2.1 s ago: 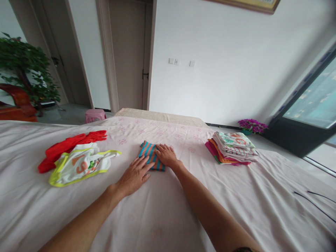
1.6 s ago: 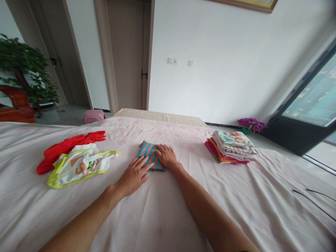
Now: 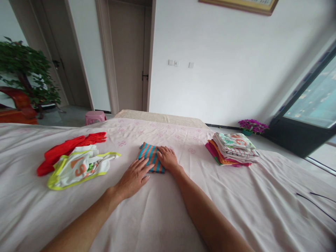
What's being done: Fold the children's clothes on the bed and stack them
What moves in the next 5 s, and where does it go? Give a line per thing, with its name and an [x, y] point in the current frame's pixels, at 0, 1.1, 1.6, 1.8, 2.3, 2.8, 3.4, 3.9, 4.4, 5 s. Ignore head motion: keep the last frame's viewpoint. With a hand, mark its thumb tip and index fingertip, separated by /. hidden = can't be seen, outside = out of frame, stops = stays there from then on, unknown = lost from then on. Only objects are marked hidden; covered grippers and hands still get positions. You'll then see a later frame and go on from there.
left hand: [147, 176]/[154, 165] [148, 175]/[154, 165] [147, 171]/[153, 166] [147, 171]/[152, 165] [146, 168]/[150, 165] [145, 169]/[150, 165] stops

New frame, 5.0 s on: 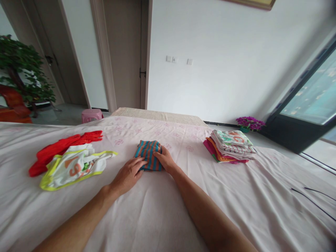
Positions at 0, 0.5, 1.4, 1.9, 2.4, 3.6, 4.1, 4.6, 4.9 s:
blue and orange striped garment: [149, 155] [149, 155] [144, 150] [140, 158] [163, 150] [235, 135] [233, 134] [233, 138] [241, 137]
left hand: [141, 169]/[148, 163] [141, 169]/[148, 162] [133, 159]/[134, 156] [134, 160]/[133, 157] [119, 152]/[123, 151] [127, 155]/[128, 155] [128, 155]/[129, 156] [131, 157]/[132, 157] [128, 155]/[131, 155]
right hand: [155, 153]/[153, 149] [156, 152]/[156, 145] [154, 148]/[155, 138] [142, 165]/[142, 161] [170, 141]/[171, 141] [236, 142]/[229, 133] [236, 124]/[233, 121] [227, 137]/[224, 135] [225, 127]/[223, 128]

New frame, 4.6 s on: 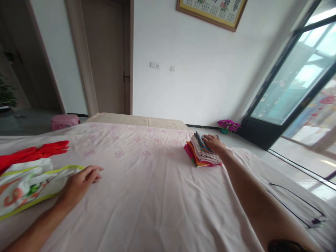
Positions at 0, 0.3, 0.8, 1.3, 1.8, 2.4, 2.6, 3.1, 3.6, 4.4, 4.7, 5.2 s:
white printed top with lime trim: [29, 189] [29, 189] [15, 189] [26, 187] [110, 187] [110, 187] [118, 179] [132, 171] [127, 172] [130, 173] stops
left hand: [98, 170]/[100, 170] [94, 168]/[98, 168] [67, 176]/[67, 170] [81, 167]/[85, 164] [99, 174]/[102, 167] [93, 172]/[95, 171] [94, 171]/[96, 169] [95, 171]/[100, 169] [106, 178]/[117, 172] [105, 178]/[117, 171] [107, 179]/[116, 175] [109, 180]/[117, 176]
right hand: [203, 141]/[201, 139] [200, 131]/[199, 132] [151, 167]/[150, 159] [151, 167]/[150, 160] [147, 168]/[144, 170] [137, 177]/[135, 180] [152, 161]/[151, 164] [165, 155]/[163, 159] [146, 178]/[141, 179] [152, 177]/[148, 180] stops

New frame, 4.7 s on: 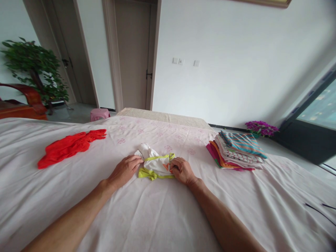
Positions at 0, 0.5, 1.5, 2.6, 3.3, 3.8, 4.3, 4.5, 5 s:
left hand: [137, 165]/[144, 163] [139, 166]/[145, 164] [136, 161]/[139, 160] [132, 158]/[132, 159] [132, 157]/[131, 158] [132, 160]/[132, 161] stops

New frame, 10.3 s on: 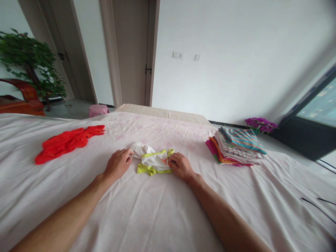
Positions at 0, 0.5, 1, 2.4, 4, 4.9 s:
white printed top with lime trim: [153, 160] [153, 160] [153, 160] [154, 160] [162, 187] [163, 124]
left hand: [130, 157]/[133, 156] [130, 157]/[133, 156] [130, 157]/[133, 156] [131, 156]/[133, 154] [135, 156]/[133, 154] [127, 101]/[123, 99]
right hand: [174, 164]/[169, 165] [175, 163]/[168, 162] [175, 163]/[167, 158] [175, 157]/[170, 151] [194, 151]/[189, 155] [214, 110]/[213, 107]

